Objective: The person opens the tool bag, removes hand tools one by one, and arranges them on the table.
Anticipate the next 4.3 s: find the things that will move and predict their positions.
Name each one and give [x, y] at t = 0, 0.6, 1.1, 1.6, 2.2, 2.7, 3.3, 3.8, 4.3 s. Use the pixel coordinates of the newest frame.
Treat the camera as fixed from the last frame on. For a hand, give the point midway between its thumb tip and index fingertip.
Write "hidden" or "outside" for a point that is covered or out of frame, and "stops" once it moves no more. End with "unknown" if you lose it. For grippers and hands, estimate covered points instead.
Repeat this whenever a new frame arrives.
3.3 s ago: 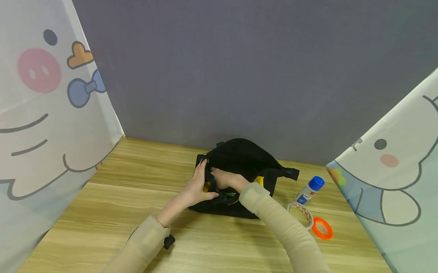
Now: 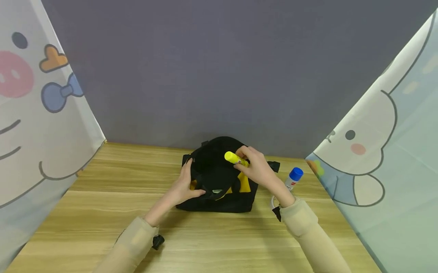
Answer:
yellow glue stick: [237, 160] [259, 171] [269, 186] [269, 201] [270, 208] [271, 209] [270, 210] [261, 212] [261, 212]
right hand: [235, 164] [257, 176] [266, 192] [266, 205] [267, 212] [268, 213] [272, 209] [274, 198] [252, 176]

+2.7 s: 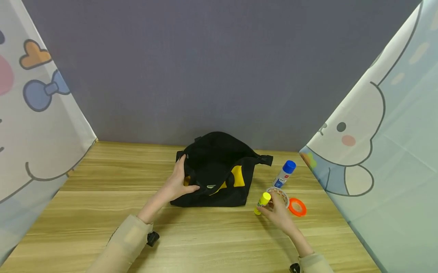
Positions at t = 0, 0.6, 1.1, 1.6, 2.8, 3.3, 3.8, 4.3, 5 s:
yellow glue stick: [263, 203] [262, 204] [251, 205] stops
right hand: [262, 207] [265, 203] [267, 192] [245, 171] [208, 183] [208, 187] stops

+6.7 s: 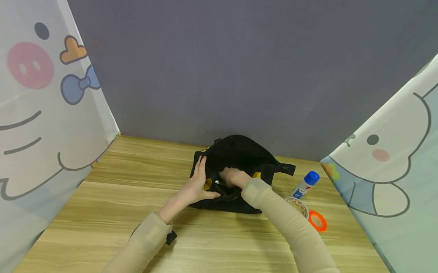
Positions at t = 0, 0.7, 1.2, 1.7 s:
light green scissors: [218, 182] [232, 168] [233, 160] hidden
right hand: [225, 187] [228, 172] [230, 163] unknown

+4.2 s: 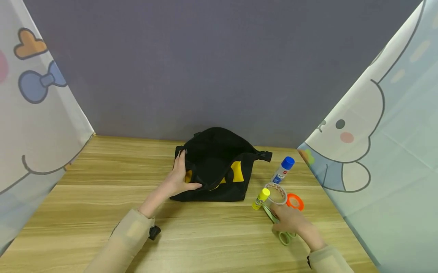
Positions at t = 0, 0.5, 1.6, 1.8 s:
right hand: [278, 228] [277, 229] [280, 181] [271, 170]

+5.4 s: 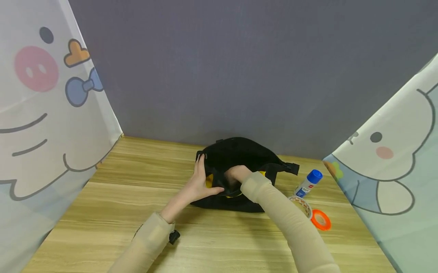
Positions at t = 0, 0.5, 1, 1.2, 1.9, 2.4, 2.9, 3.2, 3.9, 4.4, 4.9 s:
teal utility knife: hidden hidden hidden hidden [222, 178] [229, 174] [230, 169] [230, 167] [232, 164] [236, 161] [244, 158]
right hand: [237, 190] [242, 194] [230, 190] [229, 190] [225, 186] [232, 180] [230, 175] [232, 172] [234, 169] [237, 164] [245, 162]

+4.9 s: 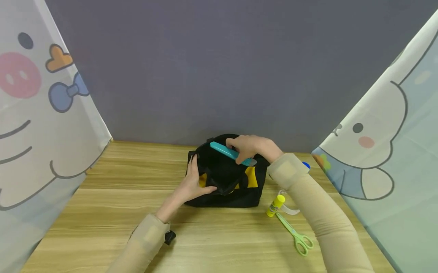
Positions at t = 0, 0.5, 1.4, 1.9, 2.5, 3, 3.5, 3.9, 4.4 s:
teal utility knife: [233, 155] [248, 158] [267, 181] [271, 190] [266, 212] [263, 222] [264, 226] stops
right hand: [234, 158] [249, 163] [269, 188] [275, 198] [268, 219] [264, 230] [264, 235] stops

